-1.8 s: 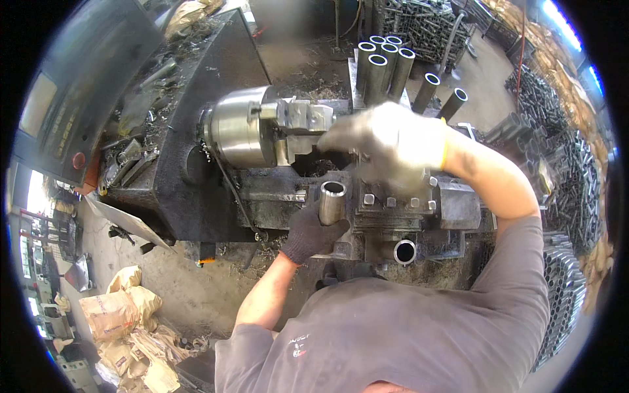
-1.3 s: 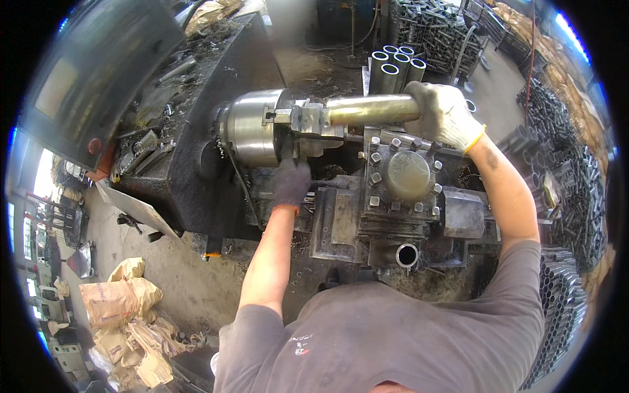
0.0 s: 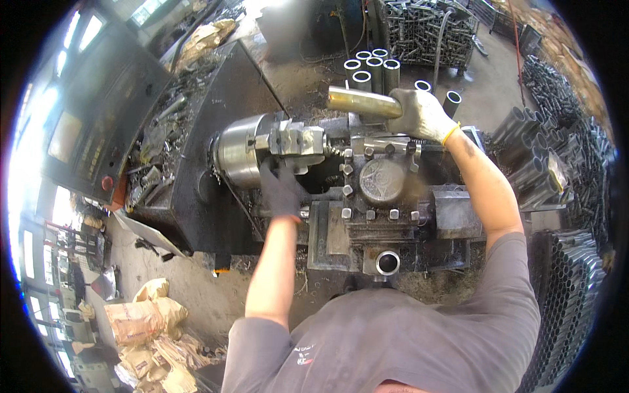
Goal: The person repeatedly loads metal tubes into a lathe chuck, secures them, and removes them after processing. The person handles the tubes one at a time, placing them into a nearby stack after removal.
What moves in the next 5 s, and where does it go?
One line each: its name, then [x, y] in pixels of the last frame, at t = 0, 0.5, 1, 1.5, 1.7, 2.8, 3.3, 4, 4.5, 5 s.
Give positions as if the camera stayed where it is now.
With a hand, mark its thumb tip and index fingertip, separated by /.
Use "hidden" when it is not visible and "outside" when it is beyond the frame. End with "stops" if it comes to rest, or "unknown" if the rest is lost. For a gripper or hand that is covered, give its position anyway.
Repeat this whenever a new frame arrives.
steel tube: [368, 103] [362, 136] [357, 143] [344, 140] hidden hidden hidden hidden hidden hidden
steel tube: hidden hidden hidden hidden [416, 115] [306, 355] outside outside stops
left hand: [291, 165]/[285, 160] [312, 165]/[310, 157] [211, 279]/[224, 282] [212, 275]/[221, 275] [163, 236]/[148, 234] [332, 333]/[323, 324] outside outside outside outside
right hand: [388, 122]/[395, 107] [388, 142]/[392, 130] [370, 155]/[374, 144] [394, 145]/[392, 139] [417, 132]/[422, 122] [320, 351]/[315, 343] outside outside outside outside

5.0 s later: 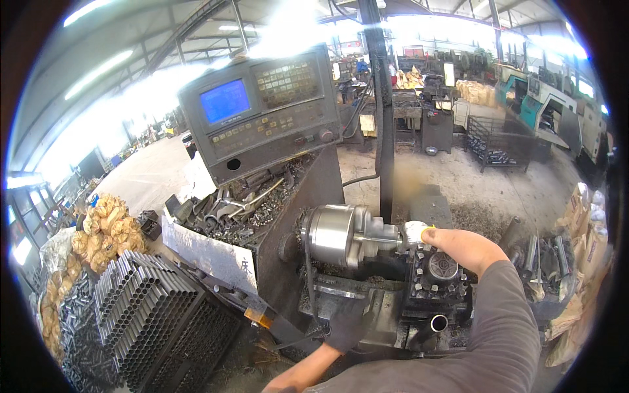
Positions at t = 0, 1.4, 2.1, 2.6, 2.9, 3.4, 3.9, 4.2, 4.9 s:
steel tube: [430, 329] [430, 329] [415, 242] [387, 227] hidden hidden hidden hidden hidden
left hand: [371, 311]/[368, 298] [392, 293]/[394, 277] [287, 326]/[291, 323] [244, 327]/[252, 327] [244, 320]/[238, 320] [315, 164]/[301, 139] [340, 307]/[334, 299] outside outside
right hand: [402, 251]/[408, 241] [477, 353]/[489, 336] [440, 245]/[442, 243] [396, 240]/[387, 228] [437, 249]/[435, 225] [484, 307]/[482, 295] [434, 302]/[430, 297] [327, 362]/[316, 358] [310, 368]/[310, 366]

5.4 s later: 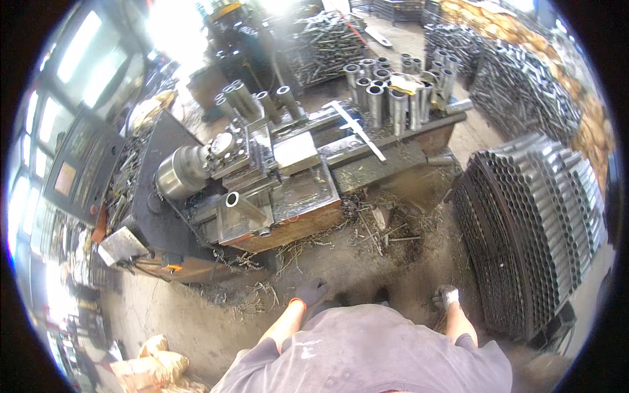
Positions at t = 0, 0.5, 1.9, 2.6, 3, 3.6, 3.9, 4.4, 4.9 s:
steel tube: [246, 208] [246, 208] [246, 208] [246, 208] [246, 208] [246, 208] [250, 198] [191, 149] [235, 145]
left hand: [325, 287]/[322, 284] [273, 315]/[270, 309] [181, 282]/[186, 279] [284, 329]/[280, 327] [275, 308]/[274, 307] [250, 236]/[247, 220] [272, 212]/[270, 202] [185, 180]/[194, 174] [204, 274]/[211, 273]
right hand: [438, 289]/[435, 291] [401, 281]/[403, 282] [250, 140]/[248, 141] [236, 161]/[239, 156] [239, 157]/[243, 155] [278, 131]/[276, 122] [247, 128]/[240, 118] [223, 133]/[221, 126] [261, 145]/[266, 135]

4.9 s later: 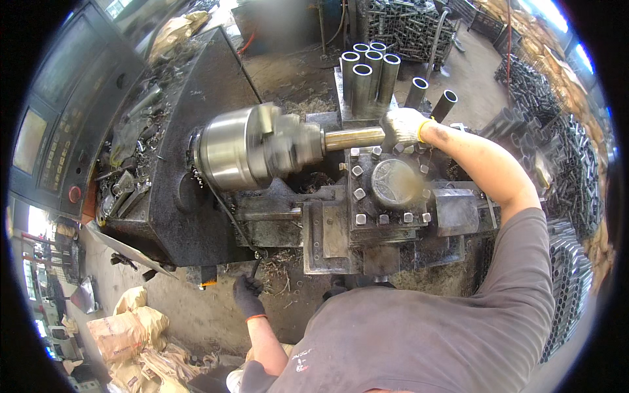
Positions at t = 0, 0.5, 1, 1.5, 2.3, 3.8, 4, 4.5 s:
steel tube: hidden hidden hidden [418, 114] [418, 297] outside stops
steel tube: [356, 138] [353, 141] [326, 135] hidden hidden hidden hidden hidden
left hand: [236, 276]/[244, 275] [195, 289]/[211, 292] [196, 286]/[208, 291] [147, 260]/[131, 254] [285, 299]/[281, 299] outside outside outside
right hand: [386, 148]/[392, 136] [377, 152]/[380, 144] [334, 151]/[323, 132] [421, 129]/[422, 119] [408, 310]/[404, 290] outside outside outside

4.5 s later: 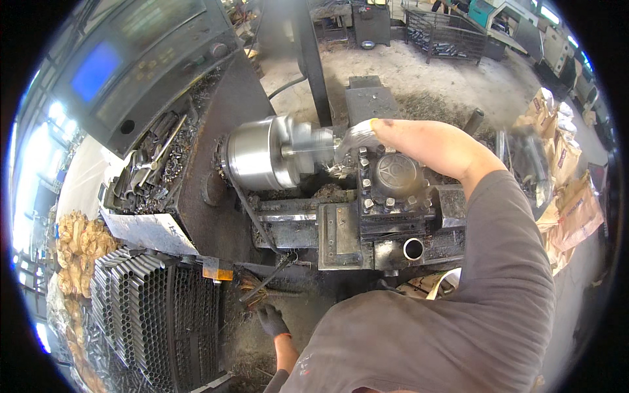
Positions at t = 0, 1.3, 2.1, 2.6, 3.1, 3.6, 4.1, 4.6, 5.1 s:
steel tube: [403, 252] [403, 252] [403, 252] [372, 174] [369, 140] [364, 148] [342, 142] hidden hidden
left hand: [266, 305]/[269, 308] [299, 314]/[297, 312] [304, 284]/[304, 284] [301, 317]/[299, 313] [263, 295]/[268, 294] [211, 286]/[221, 283] [217, 284]/[227, 283] [214, 172]/[196, 155] [233, 113]/[213, 93]
right hand: [344, 154]/[342, 160] [397, 117]/[393, 93] [434, 262]/[439, 237] [407, 182]/[388, 152] [393, 151]/[396, 142] [382, 152]/[379, 154] [340, 146]/[328, 119] [502, 218]/[506, 214] [433, 299]/[432, 304]

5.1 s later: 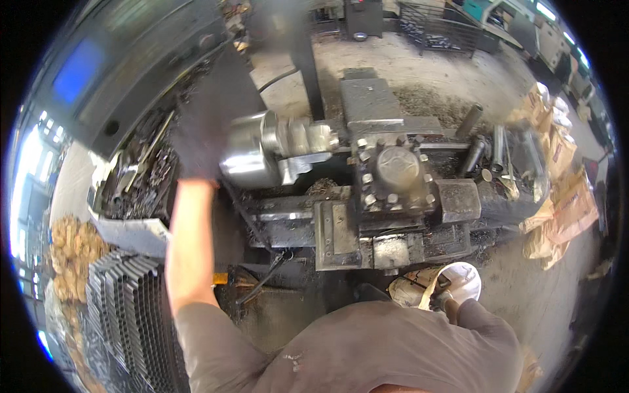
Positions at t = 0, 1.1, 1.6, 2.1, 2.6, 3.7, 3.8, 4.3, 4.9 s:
steel tube: hidden hidden hidden [116, 321] outside outside stops
steel tube: hidden hidden hidden [114, 321] outside hidden hidden hidden hidden
left hand: [222, 108]/[201, 88] [317, 381]/[320, 379] [255, 391]/[261, 390] [262, 386]/[272, 385] outside outside outside outside outside
right hand: [430, 293]/[429, 298] [145, 324]/[140, 318] [107, 308]/[107, 305] [120, 318]/[117, 314] outside unknown

